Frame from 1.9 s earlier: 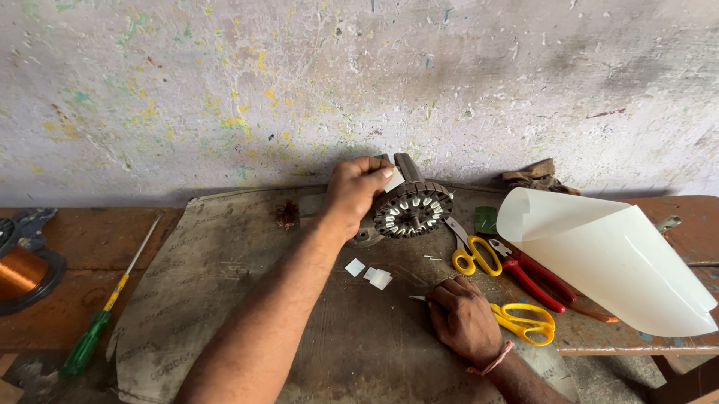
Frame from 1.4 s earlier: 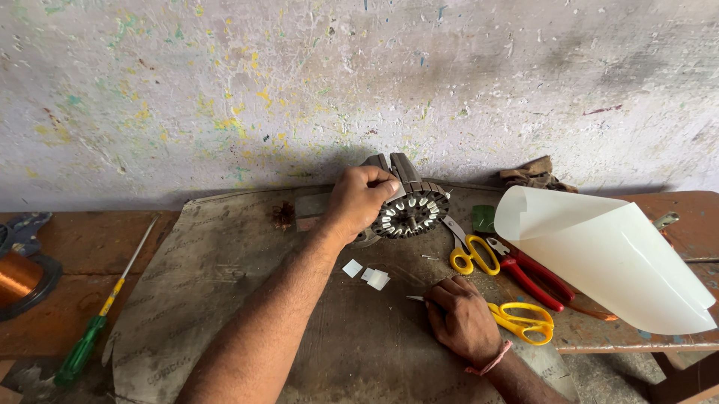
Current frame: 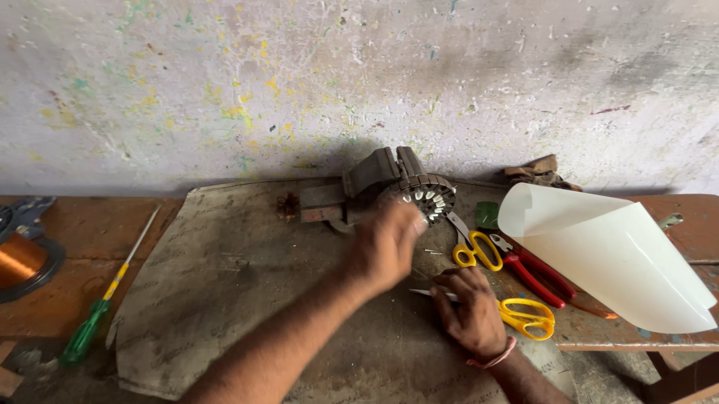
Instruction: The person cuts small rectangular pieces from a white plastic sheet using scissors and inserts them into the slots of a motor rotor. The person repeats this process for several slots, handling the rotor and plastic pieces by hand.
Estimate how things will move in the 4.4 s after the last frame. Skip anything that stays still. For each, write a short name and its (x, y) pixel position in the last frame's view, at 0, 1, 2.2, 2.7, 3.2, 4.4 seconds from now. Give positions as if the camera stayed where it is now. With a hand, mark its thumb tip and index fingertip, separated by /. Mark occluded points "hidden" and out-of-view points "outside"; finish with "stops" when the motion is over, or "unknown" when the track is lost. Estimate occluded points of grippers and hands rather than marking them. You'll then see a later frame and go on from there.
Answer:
small white plastic piece: (420, 223) (411, 282) (418, 290) stops
large yellow-handled scissors: (506, 313) (506, 313) (508, 305) (503, 297) (505, 297) (535, 309)
left hand: (414, 226)/(410, 223) (404, 278)/(405, 271) (411, 288)/(411, 250) (411, 283)/(410, 269) (411, 286)/(413, 272) (405, 291)/(407, 286)
right hand: (437, 289)/(436, 281) (425, 287)/(427, 273) (426, 289)/(421, 282) (427, 290)/(420, 284) (429, 291)/(418, 284) (455, 283)/(451, 274)

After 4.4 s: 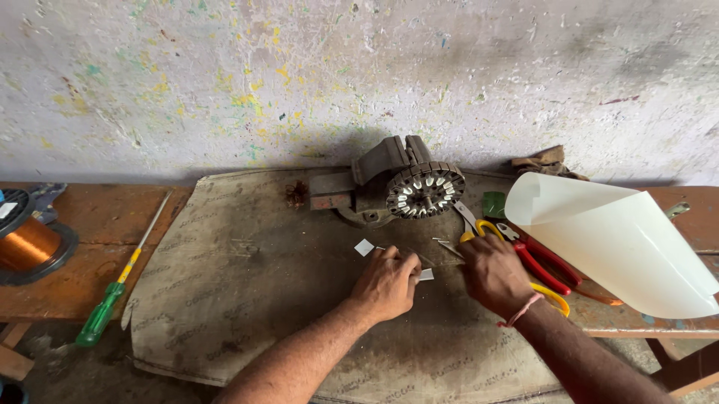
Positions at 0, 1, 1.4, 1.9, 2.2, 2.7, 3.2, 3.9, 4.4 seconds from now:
large yellow-handled scissors: (539, 295) (519, 287) (516, 283) (511, 295) (513, 300) (500, 283) (504, 281) (525, 316) (525, 316)
left hand: (411, 277)/(414, 272) (425, 282)/(417, 250) (422, 282)/(418, 254) (425, 282)/(416, 246) (427, 285)/(397, 236) (405, 275)/(417, 244) (402, 278)/(413, 241) (418, 265)/(414, 250) (430, 257)/(425, 256)
right hand: (461, 270)/(457, 261) (440, 268)/(447, 264) (439, 268)/(446, 265) (444, 265)/(451, 263) (445, 264)/(440, 254) (442, 285)/(425, 262) (446, 287)/(430, 268) (450, 269)/(451, 262) (472, 233)/(489, 214)

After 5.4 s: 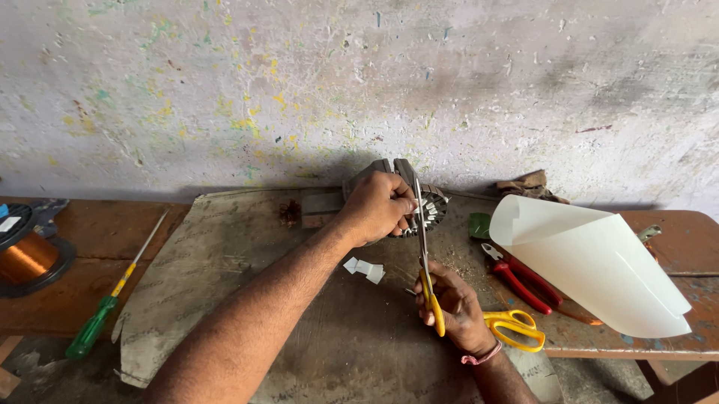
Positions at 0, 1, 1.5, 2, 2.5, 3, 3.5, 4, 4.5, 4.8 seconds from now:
small white plastic piece: (415, 206) (413, 213) (415, 219) (396, 240) (396, 250) (393, 270) (394, 241) (384, 236) (387, 235) (404, 209)
smaller yellow-handled scissors: (426, 269) (427, 272) (457, 260) (452, 259) (469, 273) stops
left hand: (412, 202)/(410, 205) (413, 210)/(410, 213) (414, 220)/(407, 220) (393, 240)/(389, 230) (387, 249)/(386, 248) (385, 270)/(384, 266) (385, 245)/(381, 248) (383, 238)/(380, 241) (385, 234)/(381, 236) (368, 214)/(374, 213)
right hand: (425, 314)/(426, 264) (429, 314)/(425, 268) (442, 293)/(450, 258) (457, 275)/(460, 271) (403, 255)/(401, 250) (404, 273)/(406, 274) (399, 257)/(394, 236) (387, 249)/(387, 231) (389, 245)/(390, 232) (402, 218)/(409, 212)

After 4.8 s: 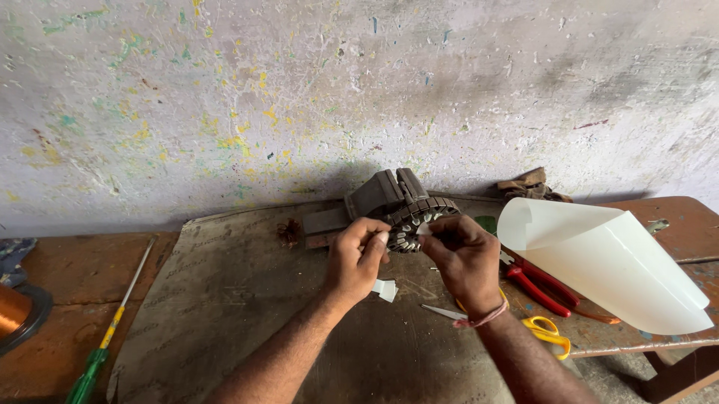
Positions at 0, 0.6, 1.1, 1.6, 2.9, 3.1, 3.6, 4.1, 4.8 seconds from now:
left hand: (384, 236)/(390, 234) (363, 253)/(364, 251) (366, 260)/(369, 257) (368, 262)/(370, 260) (369, 265)/(370, 262) (369, 265)/(370, 264) (369, 266)/(370, 263) (363, 253)/(365, 249) (390, 210)/(394, 205)
right hand: (423, 239)/(430, 232) (423, 214)/(423, 216) (426, 209)/(427, 213) (421, 213)/(422, 215) (418, 213)/(423, 219) (418, 213)/(421, 218) (416, 215)/(423, 218) (416, 214)/(434, 216) (422, 219)/(425, 220)

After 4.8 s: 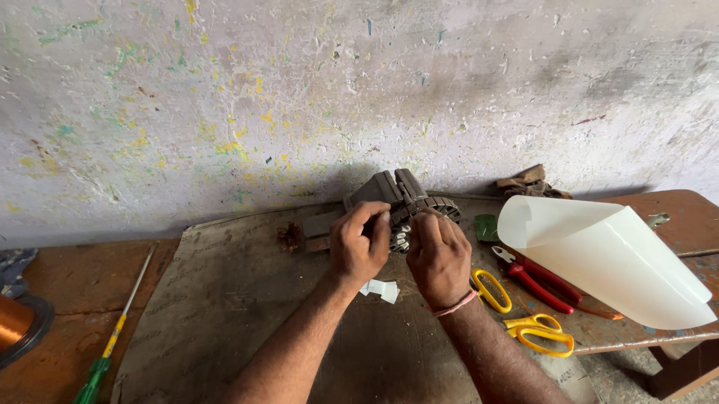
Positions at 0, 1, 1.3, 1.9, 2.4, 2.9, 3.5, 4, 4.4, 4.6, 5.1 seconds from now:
left hand: (382, 213)/(386, 207) (399, 213)/(404, 204) (400, 205)/(405, 198) (395, 207)/(406, 201) (397, 207)/(410, 200) (401, 209)/(413, 201) (400, 206)/(410, 191) (400, 207)/(402, 182) (397, 207)/(402, 175) stops
right hand: (414, 221)/(418, 221) (420, 215)/(425, 214) (422, 210)/(429, 209) (405, 218)/(413, 211) (412, 218)/(415, 213) (414, 217)/(427, 194) (412, 208)/(423, 196) stops

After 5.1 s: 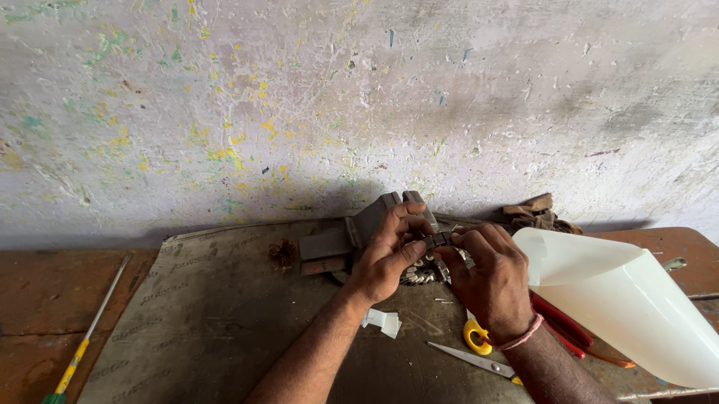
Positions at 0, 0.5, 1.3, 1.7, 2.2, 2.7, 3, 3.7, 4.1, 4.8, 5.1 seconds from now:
left hand: (422, 245)/(422, 209) (423, 246)/(425, 216) (425, 247)/(411, 214) (425, 246)/(424, 228) (425, 248)/(429, 234) (422, 247)/(426, 232) (421, 247)/(422, 211) (420, 246)/(415, 207) (422, 250)/(420, 209) (422, 247)/(419, 210) (422, 247)/(418, 204)

